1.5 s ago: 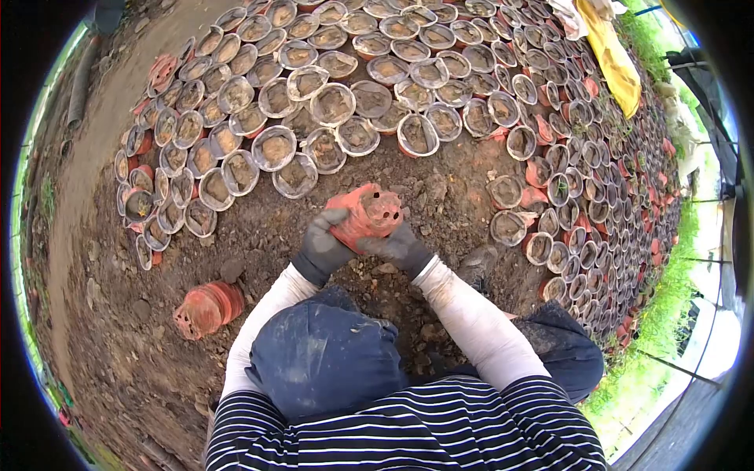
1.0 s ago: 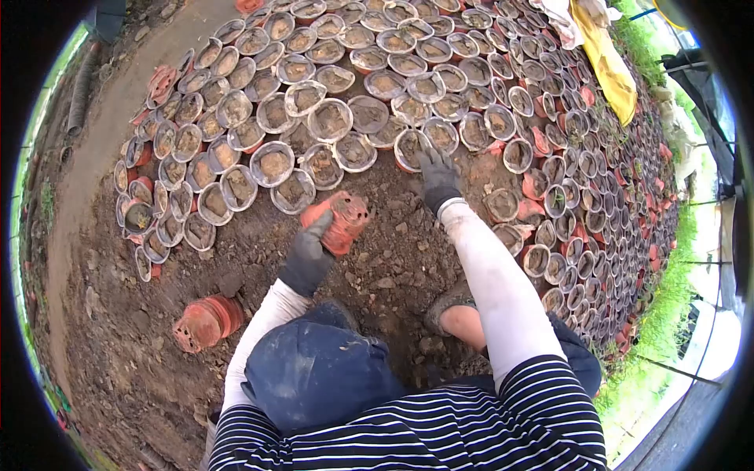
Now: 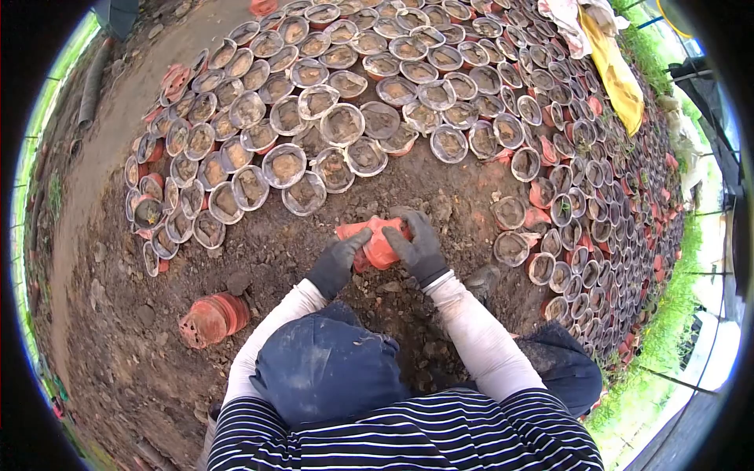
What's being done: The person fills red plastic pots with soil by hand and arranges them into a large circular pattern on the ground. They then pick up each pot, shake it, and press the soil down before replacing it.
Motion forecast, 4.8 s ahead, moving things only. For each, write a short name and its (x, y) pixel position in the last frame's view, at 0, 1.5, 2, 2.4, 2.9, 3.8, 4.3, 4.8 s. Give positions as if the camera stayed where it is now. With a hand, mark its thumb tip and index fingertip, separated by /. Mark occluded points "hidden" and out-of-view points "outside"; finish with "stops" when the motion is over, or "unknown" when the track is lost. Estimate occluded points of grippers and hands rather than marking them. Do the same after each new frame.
stack of red plastic pots: (356, 244) (374, 232) (365, 233) (377, 221) (350, 228) (345, 216) (340, 222) (341, 222)
red plastic pot: (386, 241) (404, 231) (383, 233) hidden hidden hidden hidden hidden
red plastic pot: (510, 248) (510, 248) (516, 249) (427, 239) (390, 247) (418, 226) (416, 226) (425, 216)
left hand: (360, 251)/(367, 230) (361, 222)/(380, 216) (364, 241)/(362, 222) (396, 231)/(395, 219) (372, 244)/(367, 228) (359, 230)/(357, 217) (341, 236)/(344, 219) (345, 232)/(347, 216)
right hand: (386, 234)/(396, 215) (369, 272)/(368, 225) (508, 249)/(515, 240) (430, 232)/(429, 221) (391, 250)/(392, 238) (419, 226)/(424, 215) (420, 229)/(420, 218) (441, 209)/(442, 203)

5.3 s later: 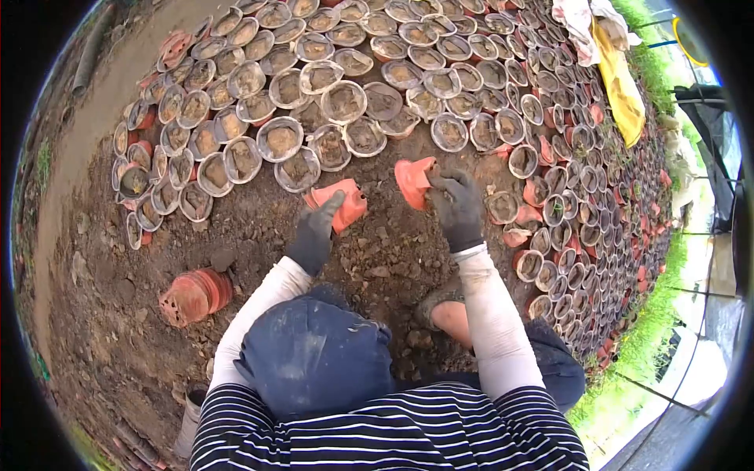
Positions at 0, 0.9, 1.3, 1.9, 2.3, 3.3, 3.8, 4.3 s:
stack of red plastic pots: (337, 204) (346, 211) (348, 208) (350, 196) (354, 207) (362, 219) (359, 201) (342, 207)
red plastic pot: (415, 181) (375, 193) (376, 188) (365, 181) (368, 205) (386, 212) hidden hidden
red plastic pot: (502, 207) (502, 207) (502, 207) (502, 207) (502, 207) (506, 205) (423, 213) (387, 230)
left hand: (332, 216)/(340, 195) (335, 193)/(361, 179) (333, 193)/(354, 180) (321, 183)/(351, 166) (323, 189)/(351, 174) (354, 207)/(371, 204) (373, 207)/(365, 191) (367, 223)/(370, 205)
right hand: (434, 192)/(434, 183) (364, 216)/(409, 159) (371, 207)/(396, 169) (363, 215)/(377, 179) (379, 218)/(372, 200) (498, 202)/(504, 189) (431, 209)/(435, 202) (392, 217)/(397, 204)

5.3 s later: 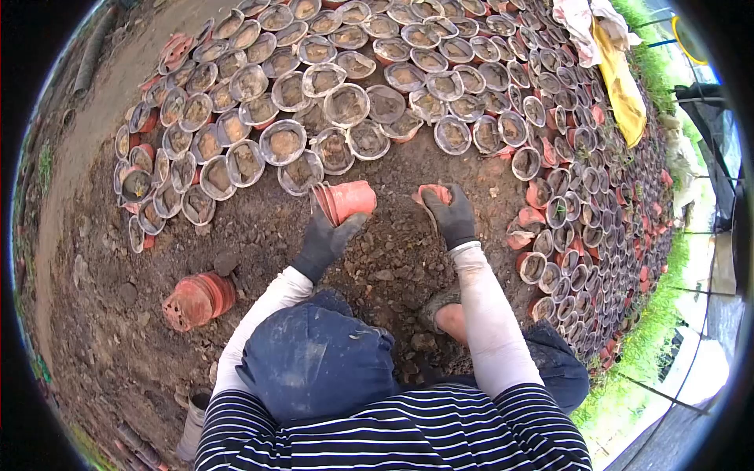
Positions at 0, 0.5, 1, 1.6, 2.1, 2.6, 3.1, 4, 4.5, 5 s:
stack of red plastic pots: (345, 201) (340, 204) (338, 207) (333, 207) (348, 212) (352, 223) (364, 228) (338, 246) (160, 312) (177, 315)
red plastic pot: (432, 198) (428, 206) (419, 211) (419, 199) (391, 191) (365, 209) (361, 228) (327, 248) (147, 326) (162, 324)
left hand: (359, 215)/(355, 198) (350, 205)/(353, 209) (346, 209)/(351, 208) (342, 213)/(347, 216) (345, 217)/(352, 204) (341, 204)/(361, 195) (334, 201)/(363, 197) (314, 228)/(322, 224) (147, 333)/(144, 318) (167, 319)/(160, 309)
right hand: (424, 194)/(435, 189) (425, 207)/(439, 190) (428, 231)/(432, 197) (426, 209)/(429, 194) (416, 198)/(418, 182) (372, 226)/(385, 180) (359, 258)/(355, 216) (341, 253)/(337, 220) (180, 332)/(146, 283) (195, 326)/(173, 286)

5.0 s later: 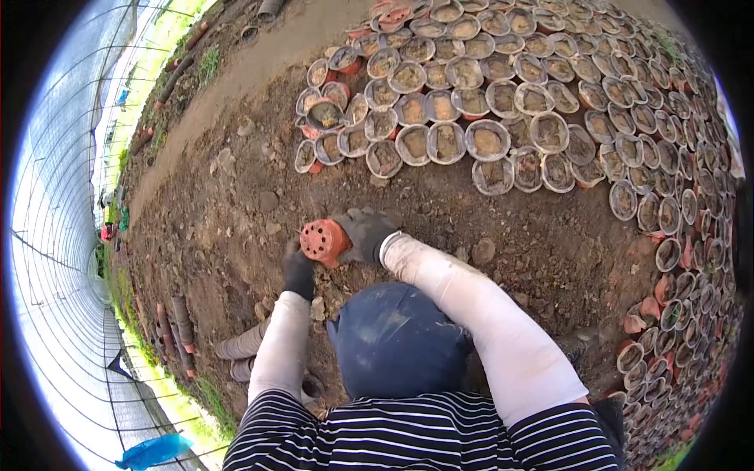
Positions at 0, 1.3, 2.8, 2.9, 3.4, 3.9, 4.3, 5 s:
crumpled red plastic pot: (633, 323) (633, 323) (638, 319) (637, 318) (657, 313) (654, 275) (650, 289) (646, 294)
left hand: (310, 240)/(306, 228) (689, 291)/(697, 262) (637, 259)/(635, 249) (651, 272)/(647, 264) (679, 321)/(674, 313) (665, 290)/(661, 286) (654, 311)/(647, 310) (653, 298)/(647, 297)
right hand: (341, 258)/(337, 215) (573, 447)/(574, 447) (639, 329)/(639, 326) (638, 330)/(638, 327) (657, 317)/(661, 304) (667, 305)/(667, 294) (660, 292)/(656, 287) (654, 302)/(662, 293)

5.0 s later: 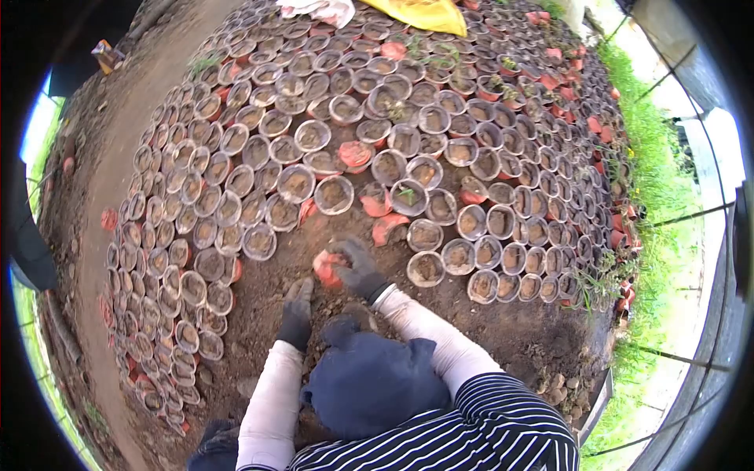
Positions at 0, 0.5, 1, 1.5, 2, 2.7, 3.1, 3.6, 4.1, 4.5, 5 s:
crumpled red plastic pot: (329, 267) (323, 258) (305, 285) (277, 278) (270, 296) (256, 285) (254, 282) (268, 286) (265, 295) (266, 285) (277, 294)
crumpled red plastic pot: (306, 210) (306, 210) (306, 210) (306, 210) (308, 211) (300, 283) (297, 274) (313, 274) (322, 259) (296, 276) (301, 276)
left hand: (310, 284)/(316, 281) (297, 284)/(301, 280) (307, 277)/(323, 271) (275, 276)/(286, 264) (276, 298)/(276, 288) (274, 282)/(281, 272) (273, 285)/(276, 277) (299, 291)/(293, 282) (270, 291)/(274, 286) (273, 275)/(288, 265) (266, 273)/(297, 260)
right hand: (332, 267)/(333, 248) (344, 270)/(339, 245) (321, 280)/(320, 258) (301, 224)/(296, 212) (309, 215)/(307, 213) (301, 275)/(295, 270) (315, 251)/(309, 253) (305, 271)/(306, 262) (323, 264)/(317, 247) (299, 294)/(290, 252) (301, 292)/(291, 251)

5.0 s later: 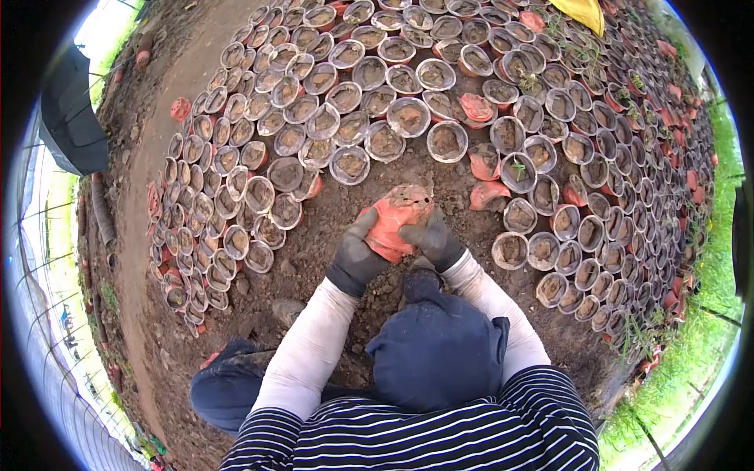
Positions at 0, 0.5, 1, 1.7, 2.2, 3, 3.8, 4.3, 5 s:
crumpled red plastic pot: (378, 232) (376, 219) (355, 216) (359, 223) (350, 230) (336, 233) (377, 235) (375, 230) (367, 206)
crumpled red plastic pot: (401, 217) (393, 214) (360, 214) (364, 220) (354, 227) (339, 230) hidden hidden hidden
red plastic pot: (447, 141) (447, 141) (436, 146) (398, 181) (407, 224) (398, 222) (387, 217) (382, 227) (375, 203)
crumpled red plastic pot: (489, 195) (489, 195) (489, 195) (489, 195) (489, 195) (489, 195) (489, 195) (483, 196) (409, 190)
left hand: (362, 202)/(399, 198) (368, 206)/(392, 195) (362, 217)/(364, 206) (371, 212)/(373, 214) (356, 229)/(357, 227) (341, 228)/(344, 221) (351, 207)/(385, 198) (374, 229)/(375, 215) (394, 212)/(391, 201)
right hand: (401, 236)/(398, 187) (390, 250)/(374, 216) (452, 157)/(451, 151) (401, 197)/(407, 166) (403, 223)/(418, 198) (406, 234)/(408, 202) (381, 243)/(379, 201) (495, 199)/(492, 187) (414, 209)/(418, 204)

